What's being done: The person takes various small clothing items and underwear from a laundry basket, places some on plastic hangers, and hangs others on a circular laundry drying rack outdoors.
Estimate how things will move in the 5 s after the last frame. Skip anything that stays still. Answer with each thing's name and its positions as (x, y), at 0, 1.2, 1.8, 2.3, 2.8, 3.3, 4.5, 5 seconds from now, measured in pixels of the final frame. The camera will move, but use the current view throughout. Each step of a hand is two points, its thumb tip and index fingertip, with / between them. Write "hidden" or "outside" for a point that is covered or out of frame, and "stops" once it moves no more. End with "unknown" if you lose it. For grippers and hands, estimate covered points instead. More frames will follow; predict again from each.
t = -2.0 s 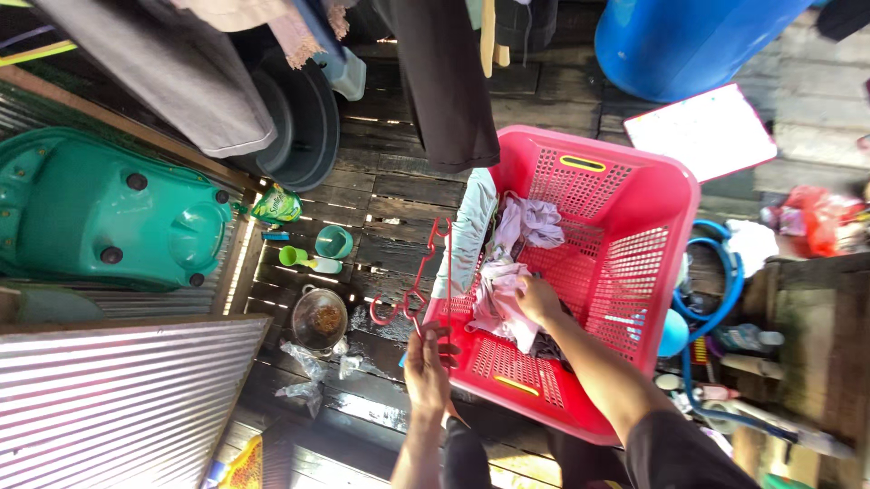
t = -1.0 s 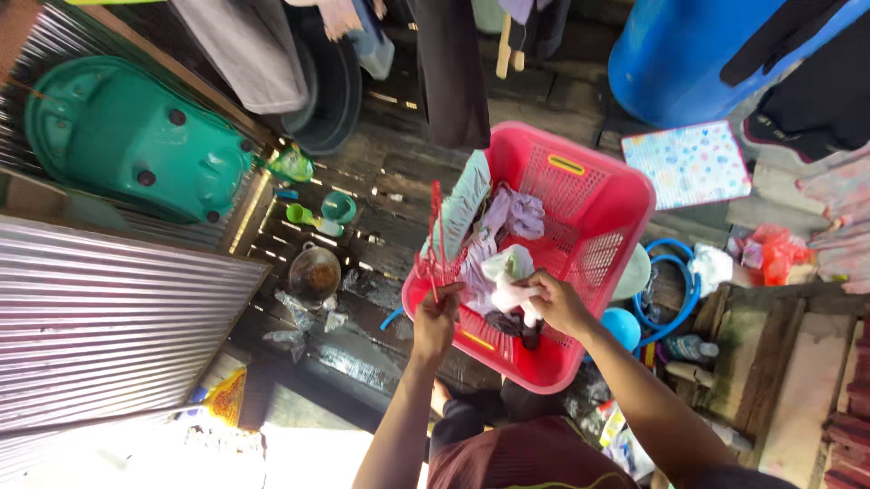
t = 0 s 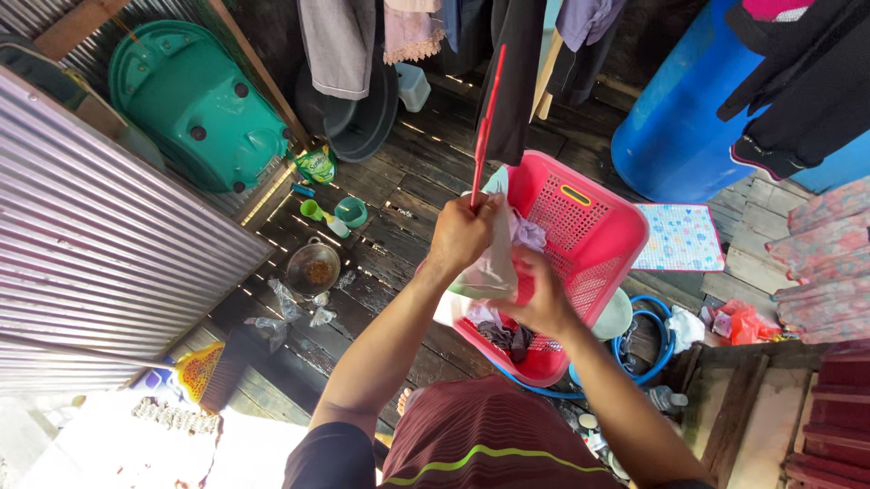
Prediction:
red plastic hanger: (484, 132) (417, 175) (332, 208) (392, 189) (273, 257) (192, 245) (254, 296) (233, 302)
small pale pink garment with green trim: (489, 258) (499, 271) (445, 264) (430, 280) (398, 308) (358, 269) (302, 299) (292, 306)
left hand: (497, 198)/(497, 212) (474, 233)/(475, 240) (397, 251)/(399, 260) (433, 272)/(422, 273) (324, 320)/(315, 338) (267, 299)/(265, 311) (263, 329)/(264, 318) (235, 359)/(240, 315)
right hand: (506, 291)/(522, 254) (525, 221)/(504, 225) (558, 200)/(551, 203) (438, 263)/(432, 248) (455, 227)/(445, 218) (428, 203)/(426, 194) (257, 270)/(247, 267) (255, 274)/(254, 258)

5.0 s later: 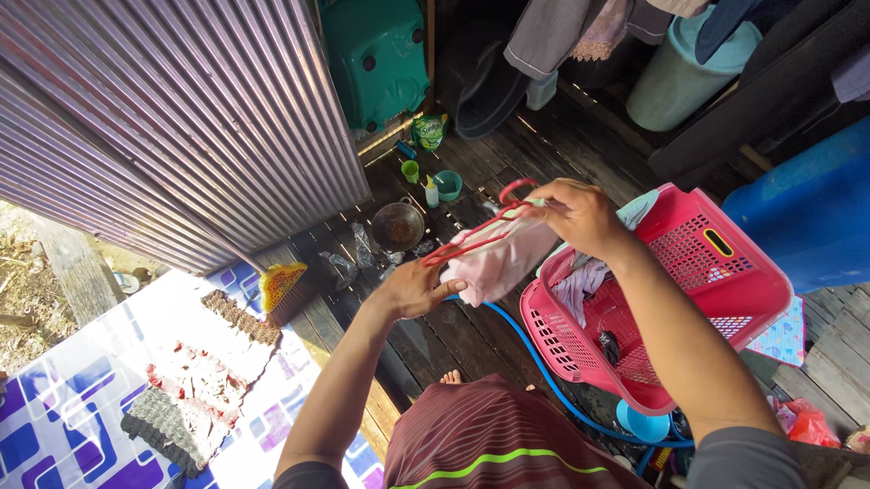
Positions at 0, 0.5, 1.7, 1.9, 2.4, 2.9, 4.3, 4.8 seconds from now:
red plastic hanger: (484, 232) (511, 225) (537, 222) (553, 212) (630, 153) hidden hidden hidden
small pale pink garment with green trim: (500, 255) (508, 258) (500, 255) (505, 247) (584, 187) (624, 224) stops
white tank top: (576, 288) (576, 288) (576, 288) (576, 288) (576, 288) (576, 288) (575, 286) (620, 295)
small dark brown garment: (609, 346) (609, 346) (609, 346) (609, 346) (609, 346) (609, 346) (609, 346) (646, 326)
left hand: (468, 286)/(464, 246) (456, 265)/(455, 256) (539, 195)/(543, 191) (551, 186)/(547, 179) (623, 147)/(617, 147) (653, 294)/(640, 296) (622, 300)/(611, 297) (646, 329)/(648, 327)
right hand: (527, 213)/(533, 197) (566, 205)/(577, 195) (570, 239)/(570, 215) (579, 243)/(599, 211) (731, 304)/(740, 299) (760, 310)/(759, 308) (737, 306)/(736, 303) (730, 319)/(727, 319)

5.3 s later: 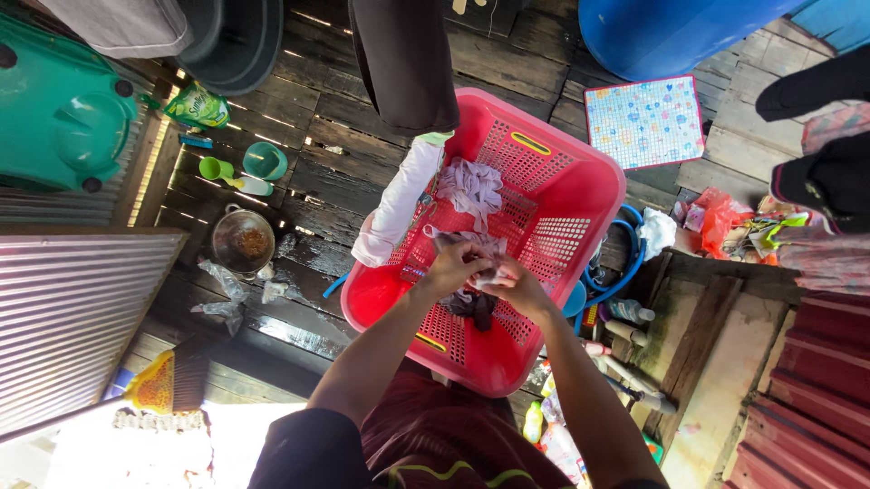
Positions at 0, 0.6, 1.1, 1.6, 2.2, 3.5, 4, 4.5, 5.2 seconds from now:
white tank top: (483, 258) (479, 268) (478, 257) (475, 258) (477, 250) outside outside outside outside
small dark brown garment: (453, 246) (430, 237) (436, 285) (422, 259) stops
left hand: (490, 260)/(488, 259) (441, 270)/(432, 267) (413, 278)/(408, 266) (407, 308)/(406, 299) (407, 303)/(408, 296) outside/(234, 480) outside outside outside
right hand: (489, 280)/(497, 256) (514, 239)/(519, 233) (487, 287)/(490, 285) (486, 281)/(480, 275) (490, 256)/(494, 254) (363, 376)/(396, 264) (216, 379)/(197, 371) outside outside

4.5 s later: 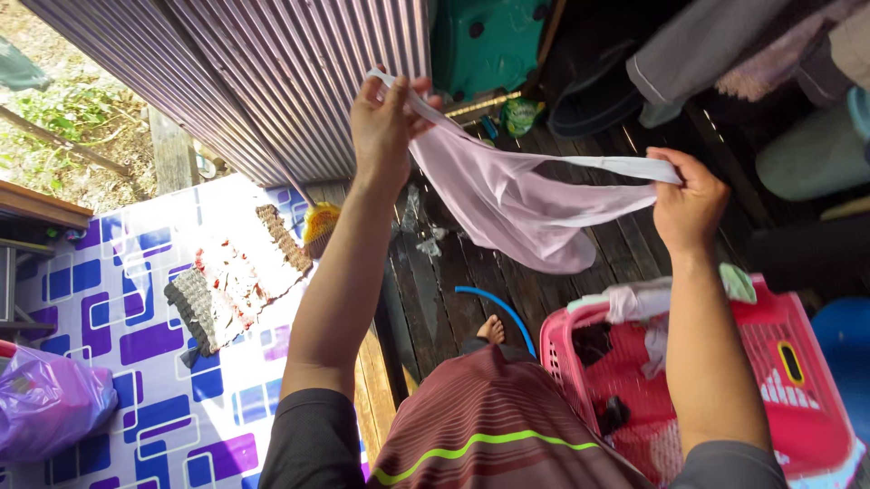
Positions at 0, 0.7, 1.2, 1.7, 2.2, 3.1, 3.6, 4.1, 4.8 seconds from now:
white tank top: (510, 201) (506, 42) (492, 50) (460, 62) (458, 96) (478, 142) (502, 163) (568, 90) (618, 46)
left hand: (399, 84)/(390, 72) outside outside outside (481, 109)/(484, 106) (537, 279)/(559, 287) (503, 110)/(509, 113) (512, 79)/(507, 89) (619, 43)/(622, 33)
right hand: (657, 163)/(655, 155) (520, 124)/(552, 66) (512, 165)/(510, 163) (500, 142)/(504, 137) (532, 90)/(526, 97) (501, 152)/(518, 147) (495, 167)/(500, 172) (690, 87)/(680, 95) (719, 98)/(705, 112)

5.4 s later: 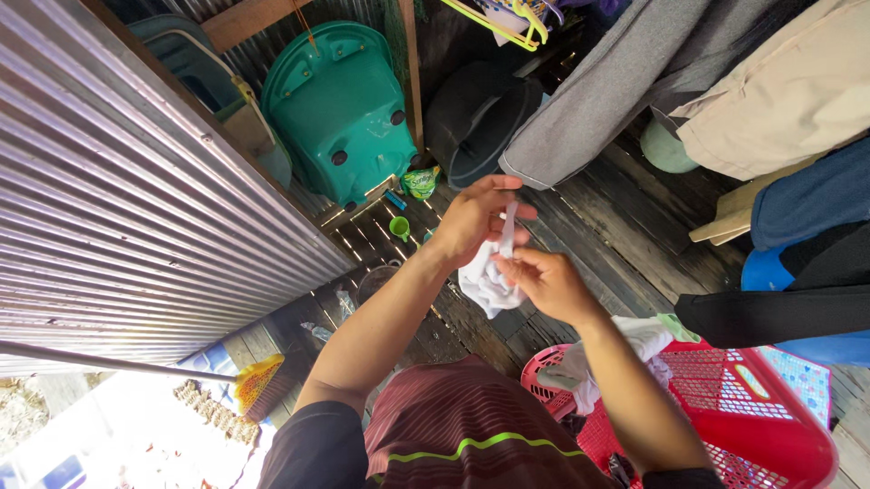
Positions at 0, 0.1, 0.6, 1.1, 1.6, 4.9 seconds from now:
white tank top: (491, 276) (493, 281) (494, 259) (521, 262) (482, 236) (526, 108)
left hand: (502, 195)/(512, 183) (515, 206)/(522, 186) (463, 210)/(472, 190) (526, 214)/(540, 197) (516, 203)/(515, 180) unknown
right hand: (508, 267)/(500, 264) (513, 263)/(495, 260) (515, 256)/(532, 271) (527, 254)/(523, 220) (549, 156)/(543, 159) (583, 52)/(586, 53)

